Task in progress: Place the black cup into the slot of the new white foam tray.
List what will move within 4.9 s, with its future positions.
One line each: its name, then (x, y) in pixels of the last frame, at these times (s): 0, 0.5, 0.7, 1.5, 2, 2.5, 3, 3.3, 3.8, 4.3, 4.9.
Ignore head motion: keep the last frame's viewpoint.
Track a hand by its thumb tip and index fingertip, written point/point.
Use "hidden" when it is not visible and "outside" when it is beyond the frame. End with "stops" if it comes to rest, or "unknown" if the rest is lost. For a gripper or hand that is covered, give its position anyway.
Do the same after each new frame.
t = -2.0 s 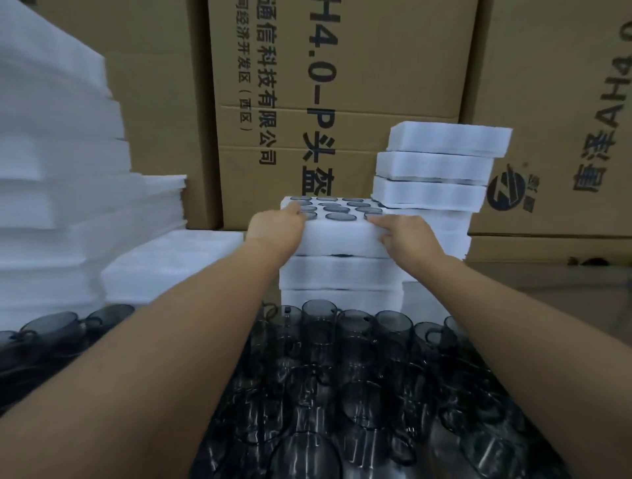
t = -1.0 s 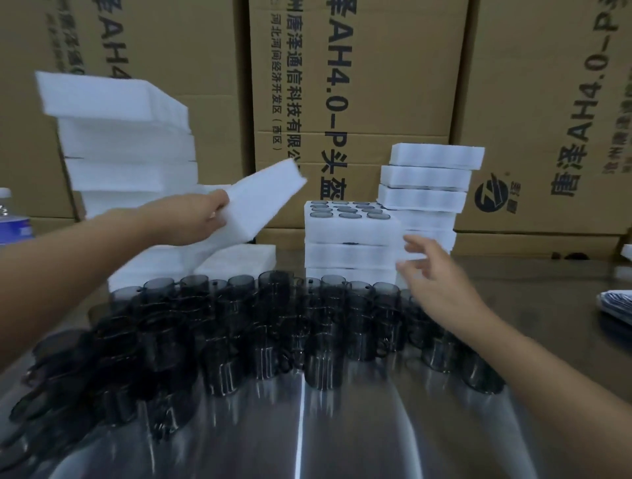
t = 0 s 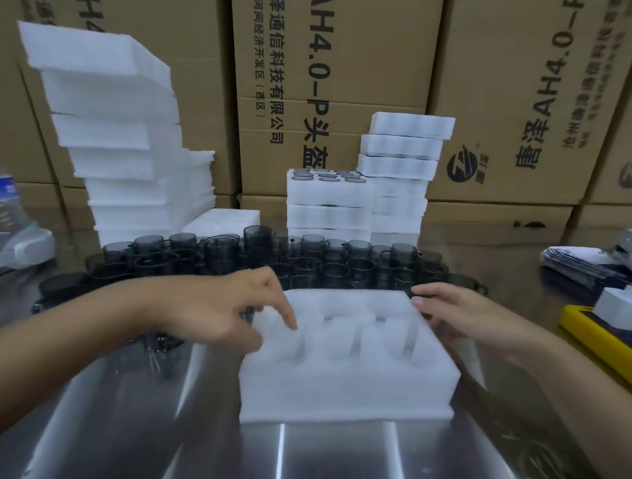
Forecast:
smoky black glass cup: (155, 268) (155, 268) (155, 268) (162, 277) (237, 270) (330, 260) (338, 267) (344, 270) (348, 266) (338, 265) (327, 269)
left hand: (269, 346)/(296, 331) (336, 283)/(334, 293) (333, 284)/(334, 293) (193, 262)/(175, 247) (214, 227)/(211, 179) (348, 273)/(348, 226) (357, 283)/(334, 225) (333, 253)/(333, 237) (341, 258)/(335, 243) (325, 242)/(337, 257) (320, 252)/(337, 254)
right hand: (409, 298)/(405, 289) (350, 282)/(377, 304) (352, 283)/(375, 300) (358, 281)/(390, 291) (360, 279)/(389, 295) (354, 248)/(346, 235) (353, 266)/(346, 248) (360, 270)/(347, 248) (363, 264)/(344, 249) (358, 247)/(342, 252) (347, 273)/(340, 248)

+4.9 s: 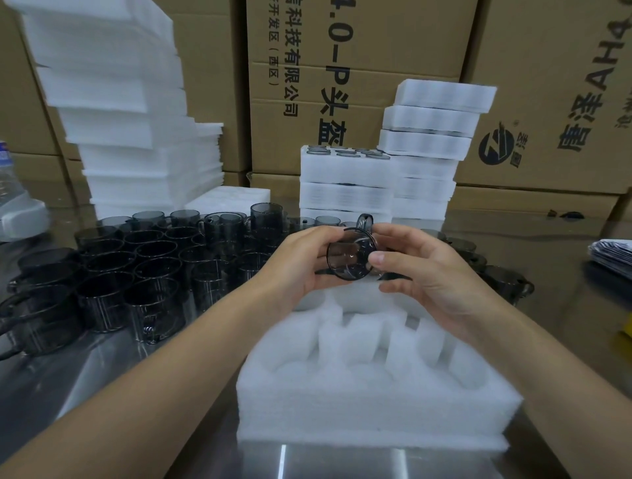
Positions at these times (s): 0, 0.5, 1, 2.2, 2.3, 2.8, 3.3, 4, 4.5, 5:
smoky black glass cup: (352, 253) (353, 219) (314, 258) (294, 285) (293, 287) (295, 298) (293, 296) (301, 300) stops
smoky black glass cup: (225, 230) (225, 230) (225, 230) (225, 230) (225, 230) (225, 230) (232, 223) (241, 215) (339, 243) (347, 248)
left hand: (339, 233)/(360, 237) (342, 216)/(357, 199) (300, 235)/(302, 253) (289, 296)/(276, 321) (295, 283)/(275, 307) (295, 302)/(265, 299) (274, 210)/(258, 210) (241, 221)/(253, 208) (337, 258)/(346, 240) (356, 273)/(357, 204)
right hand: (376, 260)/(365, 228) (342, 251)/(346, 202) (323, 282)/(303, 217) (309, 294)/(295, 250) (307, 283)/(296, 248) (304, 303)/(295, 281) (306, 301)/(296, 277) (305, 295)/(296, 281) (356, 210)/(342, 224) (356, 225)/(347, 233)

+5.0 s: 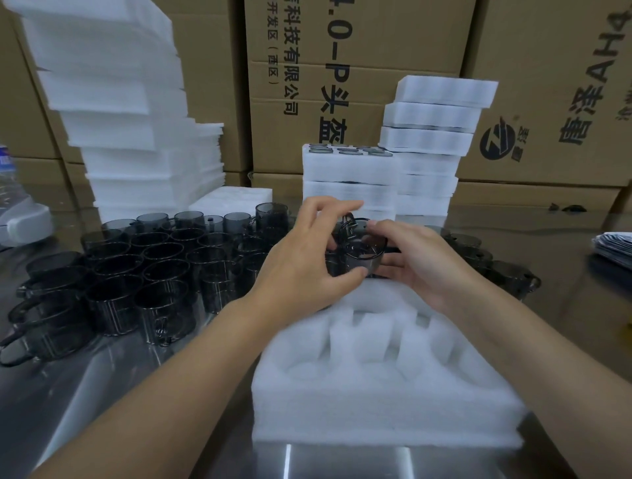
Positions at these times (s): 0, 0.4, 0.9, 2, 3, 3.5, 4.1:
smoky black glass cup: (357, 247) (365, 248) (366, 253) (362, 242) (369, 288) (372, 290) (371, 300)
left hand: (366, 271)/(365, 203) (361, 257)/(361, 216) (371, 284)/(369, 213) (381, 285)/(356, 215) (363, 253)/(365, 260) (371, 276)/(362, 272) (366, 303)/(365, 271)
right hand: (364, 223)/(355, 232) (361, 223)/(365, 220) (346, 241)/(360, 202) (362, 216)/(357, 222) (355, 257)/(375, 263) (360, 241)/(363, 278) (349, 286)/(362, 286)

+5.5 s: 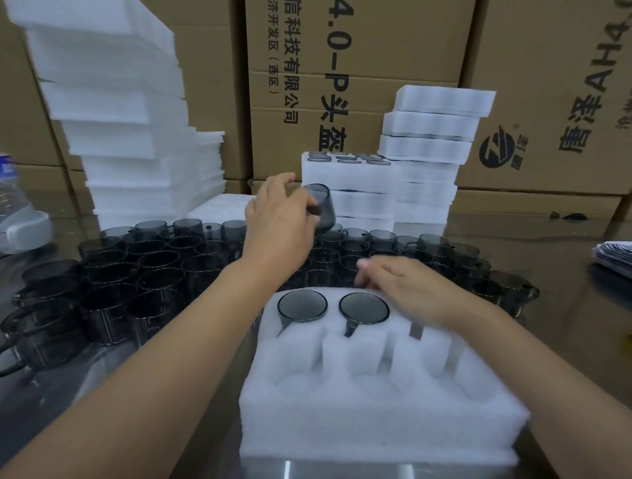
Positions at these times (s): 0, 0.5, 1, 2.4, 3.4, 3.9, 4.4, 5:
smoky black glass cup: (315, 208) (369, 247) (366, 252) (371, 251) (418, 270) (424, 296) (426, 301) (425, 303)
left hand: (314, 213)/(312, 205) (364, 272)/(369, 267) (372, 280)/(356, 215) (370, 278)/(361, 238) (405, 319)/(398, 249) (393, 309)/(400, 269) (397, 333)/(425, 292) (398, 338)/(423, 300)
right hand: (357, 259)/(358, 287) (380, 220)/(375, 234) (381, 233)/(372, 232) (414, 247)/(387, 234) (411, 240)/(404, 247) (411, 264)/(413, 278) (416, 274)/(410, 275) (434, 284)/(422, 289)

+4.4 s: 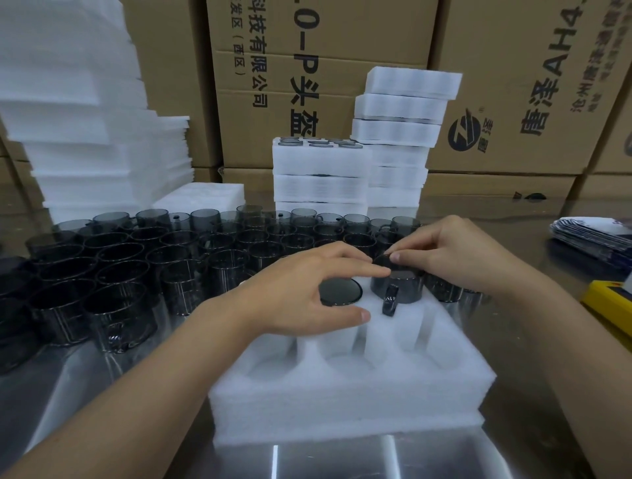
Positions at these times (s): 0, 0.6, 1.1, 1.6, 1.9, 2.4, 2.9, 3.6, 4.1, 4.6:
smoky black glass cup: hidden hidden hidden (476, 282) (476, 282) (471, 281) (397, 204) (342, 240) (344, 238) (338, 239)
left hand: (369, 312)/(396, 270) (370, 316)/(394, 278) (377, 324)/(392, 297) (358, 271)/(367, 253) (358, 273)/(367, 255) (346, 254)/(358, 248) (334, 237)/(348, 236) (315, 198)/(325, 219) (322, 210)/(325, 228) (295, 230)/(326, 228)
right hand: (387, 254)/(381, 255) (405, 262)/(393, 268) (402, 283)/(403, 275) (449, 246)/(455, 259) (441, 256)/(455, 275) (451, 274)/(445, 271) (406, 211)/(407, 211) (343, 265)/(359, 263) (346, 251)/(354, 230) (337, 264)/(360, 203)

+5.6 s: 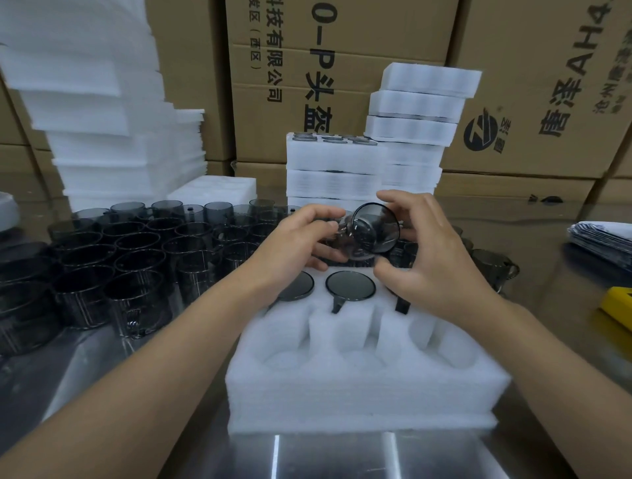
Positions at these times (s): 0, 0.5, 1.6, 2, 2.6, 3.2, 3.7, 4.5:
smoky black glass cup: (367, 232) (344, 225) (284, 323) (277, 325) (282, 326) (283, 329) (282, 330) (284, 334)
left hand: (331, 224)/(349, 217) (313, 187)/(342, 216) (293, 289)/(282, 297) (262, 321)/(288, 295) (281, 316)/(290, 300) (286, 294)/(294, 297) (287, 299)/(291, 303) (259, 345)/(267, 314)
right hand: (375, 259)/(372, 195) (365, 249)/(367, 198) (318, 329)/(313, 308) (312, 325)/(305, 301) (308, 336)/(304, 310) (311, 350)/(295, 303) (309, 353)/(289, 309) (307, 353)/(282, 311)

